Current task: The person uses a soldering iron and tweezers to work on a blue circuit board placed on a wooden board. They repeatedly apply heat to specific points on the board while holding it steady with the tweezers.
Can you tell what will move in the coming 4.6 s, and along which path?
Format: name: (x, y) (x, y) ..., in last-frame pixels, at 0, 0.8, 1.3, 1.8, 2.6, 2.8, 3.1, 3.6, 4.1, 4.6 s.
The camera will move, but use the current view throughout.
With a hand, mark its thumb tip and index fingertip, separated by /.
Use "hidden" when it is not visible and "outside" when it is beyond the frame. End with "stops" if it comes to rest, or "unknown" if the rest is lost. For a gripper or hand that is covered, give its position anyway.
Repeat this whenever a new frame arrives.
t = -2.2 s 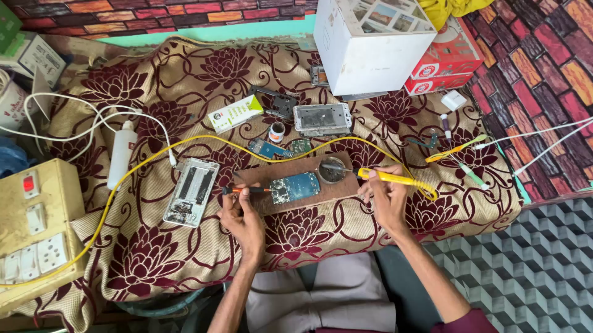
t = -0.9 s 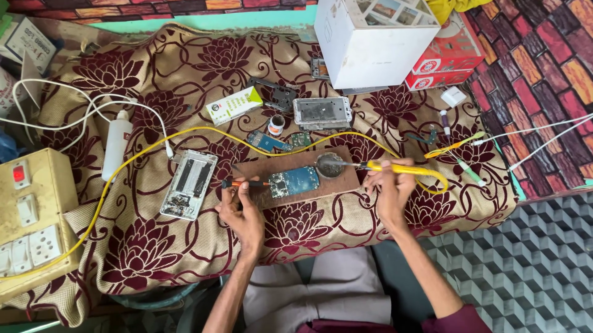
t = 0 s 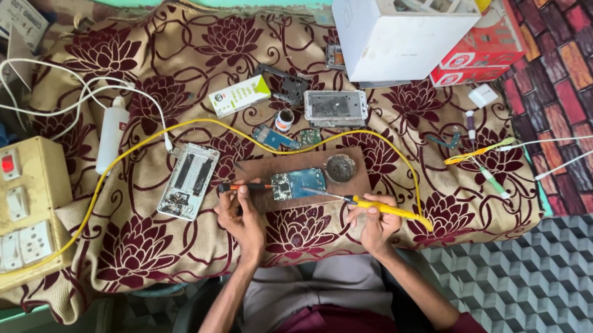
yellow soldering iron: (372, 205) (364, 200) (359, 206) (354, 192) (355, 171) (354, 175) (352, 176) (352, 181) (374, 180) (366, 194)
right hand: (373, 209)/(368, 195) (355, 198)/(359, 191) (350, 204)/(351, 198) (344, 189)/(347, 186) (340, 168)/(347, 175) (338, 175)/(343, 178) (336, 177)/(341, 172) (344, 175)/(342, 183) (386, 168)/(369, 178) (379, 186)/(368, 191)

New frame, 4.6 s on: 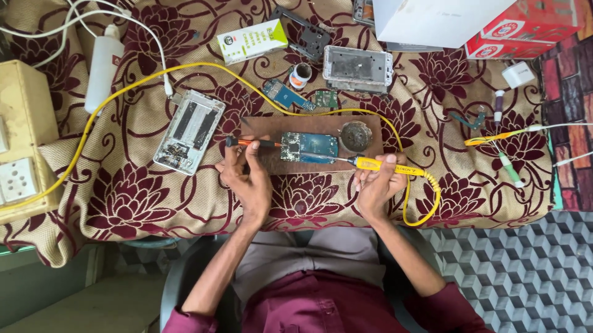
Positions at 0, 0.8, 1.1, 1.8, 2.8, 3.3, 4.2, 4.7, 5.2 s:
yellow soldering iron: (376, 165) (363, 151) (358, 116) (368, 148) (389, 153) (415, 168) (396, 185) (388, 188) (388, 187)
right hand: (391, 158)/(378, 162) (361, 137)/(369, 154) (351, 101)/(355, 120) (371, 136)/(375, 155) (402, 142)/(387, 148) (434, 163)/(410, 163) (400, 193)/(401, 180) (390, 194)/(391, 185) (392, 191)/(391, 183)

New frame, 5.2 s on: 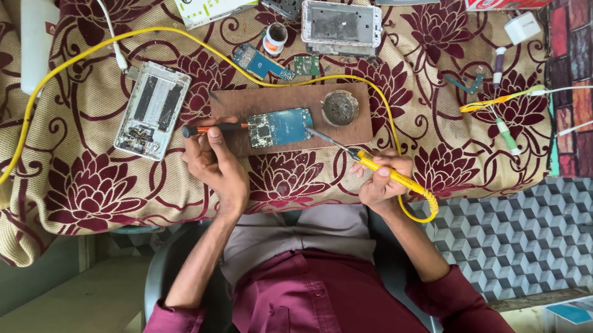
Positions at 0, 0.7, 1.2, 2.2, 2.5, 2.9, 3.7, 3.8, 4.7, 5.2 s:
yellow soldering iron: (375, 165) (376, 165) (379, 159) (373, 131) (371, 109) (364, 97) (378, 113) (379, 112) (361, 158) (350, 178)
orange and black screwdriver: (211, 129) (214, 131) (213, 130) (217, 137) (235, 137) (212, 135) (215, 137) (216, 138) (215, 134) (215, 133)
left hand: (211, 129)/(214, 123) (214, 129)/(217, 125) (215, 130)/(216, 125) (218, 137)/(220, 132) (239, 137)/(243, 134) (215, 138)/(217, 129) (220, 137)/(225, 130) (222, 138)/(226, 132) (217, 132)/(218, 125) (218, 131)/(219, 124)
right hand: (379, 169)/(378, 160) (383, 166)/(381, 159) (392, 158)/(386, 154) (371, 116)/(380, 133) (363, 96)/(377, 122) (350, 86)/(363, 101) (371, 103)/(377, 106) (375, 102)/(381, 105) (366, 160)/(361, 150) (348, 180)/(356, 168)

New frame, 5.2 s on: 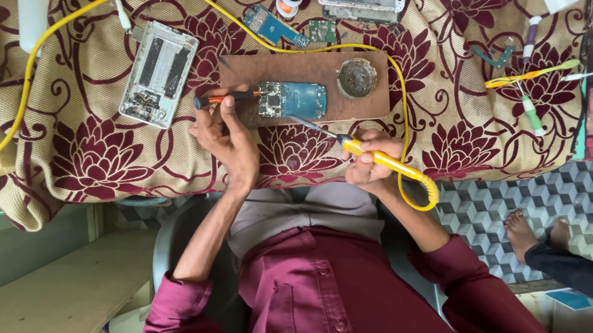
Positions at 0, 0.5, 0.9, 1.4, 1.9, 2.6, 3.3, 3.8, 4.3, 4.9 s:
yellow soldering iron: (365, 153) (365, 148) (365, 147) (367, 150) (365, 155) (370, 151) (376, 145) stops
orange and black screwdriver: (223, 98) (221, 96) (223, 94) (224, 94) (224, 94) (226, 94) (227, 91) (228, 94) (230, 92) (225, 86)
right hand: (363, 154)/(371, 143) (362, 157)/(369, 141) (361, 148)/(369, 139) (364, 154)/(371, 140) (354, 159)/(361, 147) (362, 148)/(369, 141) (371, 148)/(378, 138) (373, 144)/(380, 136) (371, 144)/(378, 136) (367, 145)/(376, 138)

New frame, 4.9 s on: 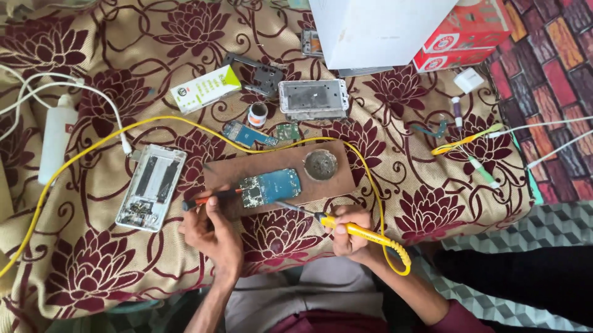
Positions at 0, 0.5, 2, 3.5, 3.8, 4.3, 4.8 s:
yellow soldering iron: (343, 226) (344, 218) (338, 217) (381, 174) (375, 178) (385, 170) (380, 166)
right hand: (337, 227)/(344, 220) (338, 218)/(343, 210) (333, 217)/(338, 210) (386, 170)/(382, 168) (373, 173)/(374, 172) (386, 163)/(383, 168) (378, 157)/(376, 164)

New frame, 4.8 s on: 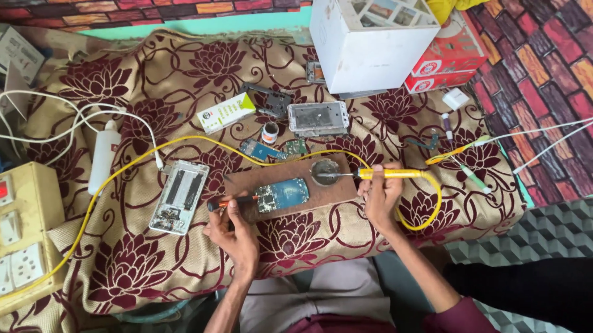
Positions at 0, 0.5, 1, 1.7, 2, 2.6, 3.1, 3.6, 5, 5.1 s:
yellow soldering iron: (378, 174) (383, 178) (371, 201) (364, 202) (347, 195) (342, 177) (334, 180) (328, 179) (366, 190) (367, 190)
right hand: (376, 166)/(375, 173) (394, 178)/(381, 175) (376, 198)/(372, 198) (366, 196)/(366, 199) (336, 189)/(346, 197) (329, 173)/(342, 184) (315, 180)/(328, 182) (313, 181)/(324, 184) (365, 181)/(363, 187) (369, 182)/(366, 190)

